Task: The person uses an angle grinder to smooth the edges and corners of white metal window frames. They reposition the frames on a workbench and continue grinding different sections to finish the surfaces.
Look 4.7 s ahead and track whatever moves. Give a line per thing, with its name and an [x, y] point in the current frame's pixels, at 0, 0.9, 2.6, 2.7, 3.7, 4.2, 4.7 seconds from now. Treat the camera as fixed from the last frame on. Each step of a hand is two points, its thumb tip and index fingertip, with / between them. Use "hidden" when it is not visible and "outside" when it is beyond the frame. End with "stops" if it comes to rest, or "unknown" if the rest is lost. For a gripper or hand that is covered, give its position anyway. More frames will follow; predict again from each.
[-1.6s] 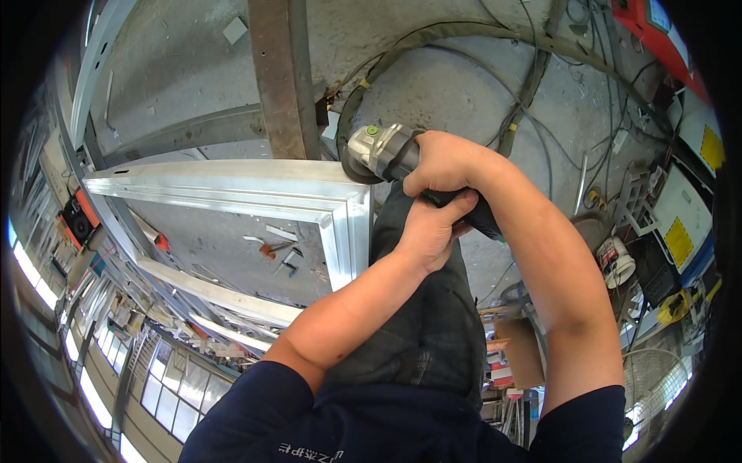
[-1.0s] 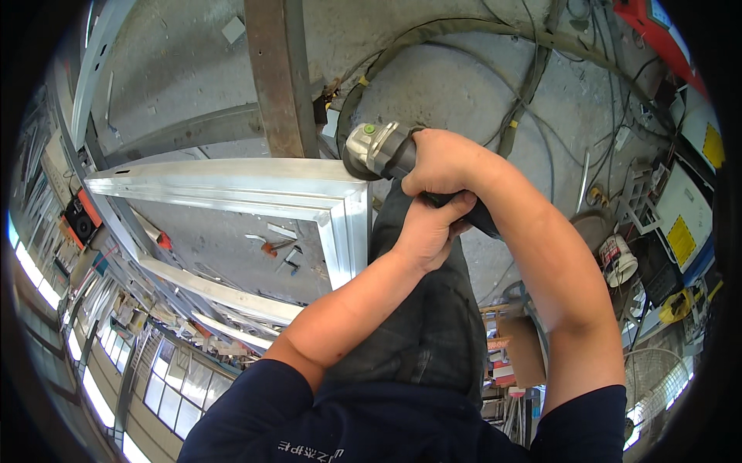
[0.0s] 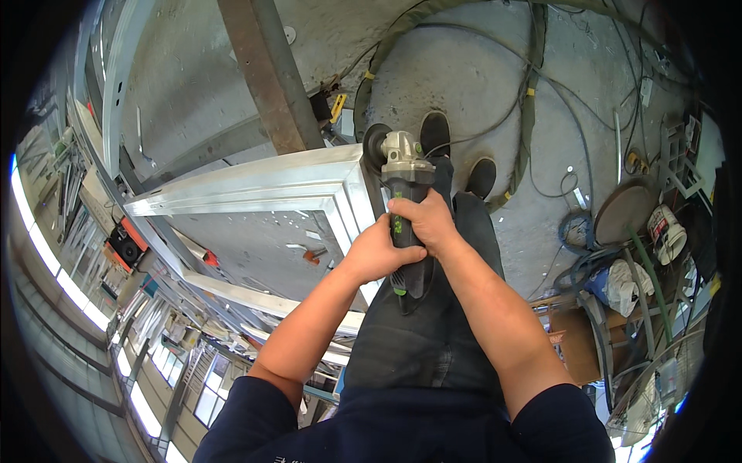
angle grinder: [406, 191] [406, 186] [625, 334] [626, 334] [607, 320] [599, 341] [581, 361]
black power cord: hidden hidden [448, 455] outside hidden outside outside
right hand: [392, 202]/[398, 189] [389, 193]/[394, 189] [647, 336]/[637, 327] [647, 336]/[638, 327] [628, 313]/[615, 312] [618, 338]/[605, 333] [596, 362]/[585, 355]

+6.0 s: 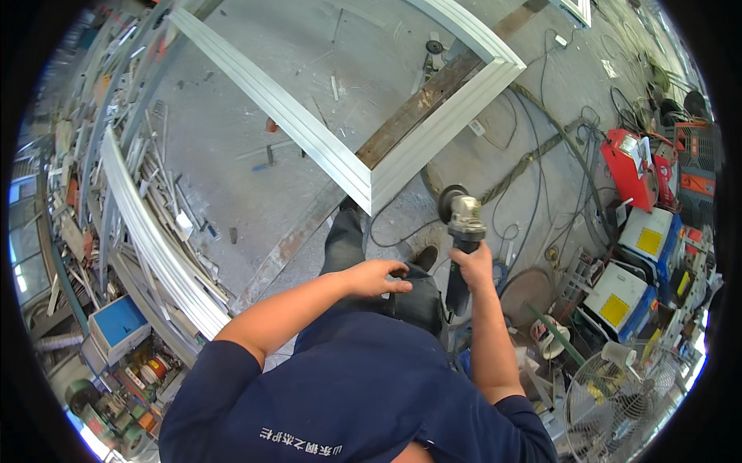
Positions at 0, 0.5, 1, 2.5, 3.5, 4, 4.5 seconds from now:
angle grinder: [465, 231] [387, 216] [384, 214] [385, 206] [386, 203] [392, 214] [392, 210]
left hand: [407, 289]/[403, 271] [395, 229]/[402, 235] [396, 216]/[403, 225] [397, 200]/[406, 216] [397, 199]/[407, 215] [400, 216]/[412, 231] [399, 210]/[413, 227]
right hand: [452, 251]/[463, 241] [385, 237]/[398, 226] [385, 235]/[398, 223] [388, 221]/[399, 212] [388, 220]/[400, 212] [390, 232]/[403, 220] [392, 227]/[408, 216]

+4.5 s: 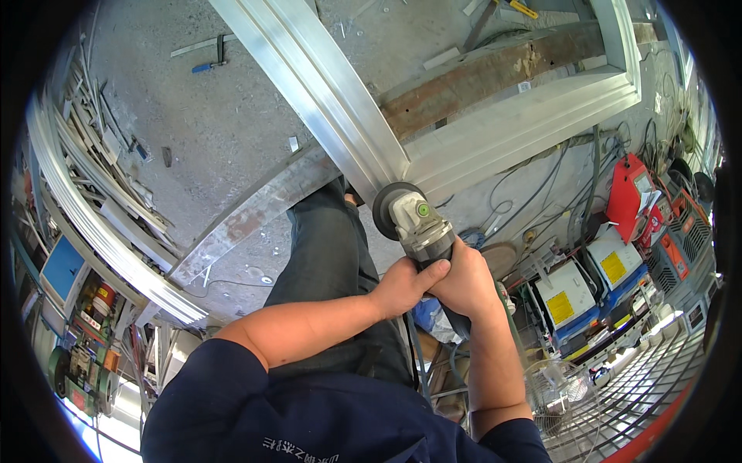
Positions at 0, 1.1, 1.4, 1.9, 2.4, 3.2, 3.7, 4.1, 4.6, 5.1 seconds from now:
angle grinder: [425, 235] [430, 232] [431, 231] [432, 230] [433, 228] [433, 219] [425, 255] [400, 249] [370, 261] [371, 258]
left hand: [448, 262]/[447, 266] [451, 253]/[454, 262] [452, 251]/[457, 262] [455, 251]/[457, 259] [456, 249]/[459, 254] unknown
right hand: [424, 273]/[443, 246] [429, 269]/[448, 244] [430, 267]/[448, 242] [432, 264]/[450, 239] [433, 263]/[450, 239] [432, 256]/[450, 235] [421, 285]/[440, 260] [395, 279]/[415, 260] [369, 286]/[385, 273] [372, 285]/[386, 272]

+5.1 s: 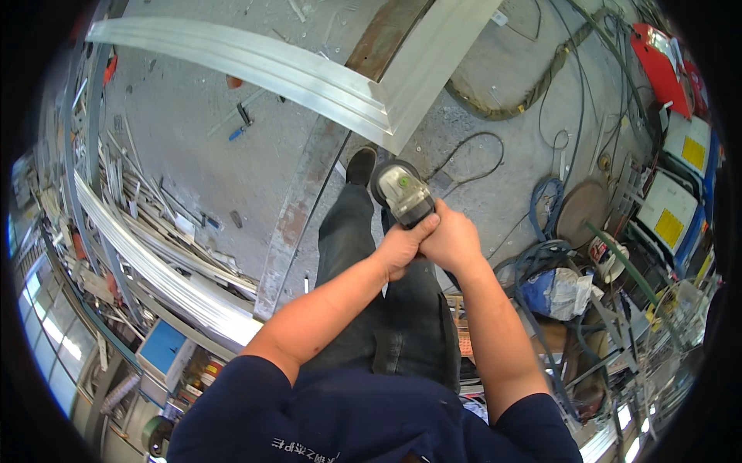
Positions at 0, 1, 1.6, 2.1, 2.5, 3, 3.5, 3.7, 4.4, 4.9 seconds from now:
angle grinder: [409, 203] [429, 197] [421, 216] [411, 179] stops
left hand: [436, 216]/[438, 218] [413, 241]/[405, 212] [399, 247]/[401, 212] [411, 201]/[394, 187] [405, 196]/[391, 181] [411, 198]/[398, 187] stops
right hand: [422, 231]/[435, 216] [424, 204]/[421, 194] [422, 214]/[412, 210] [400, 181]/[398, 174] [390, 177]/[390, 171] [387, 177]/[389, 173] [390, 180]/[388, 177] stops

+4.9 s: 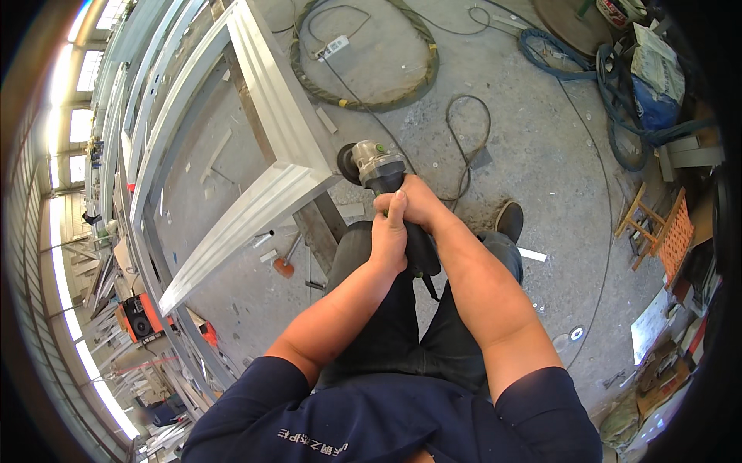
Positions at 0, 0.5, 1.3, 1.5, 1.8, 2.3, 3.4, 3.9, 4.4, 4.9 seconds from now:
left hand: [398, 192]/[406, 198] [397, 193]/[404, 197] [396, 196]/[401, 199] [396, 196]/[401, 198] [396, 200]/[400, 199] [394, 196]/[402, 198] [389, 193]/[405, 197] [386, 194]/[402, 195] [383, 195]/[398, 194] [393, 187]/[411, 195]

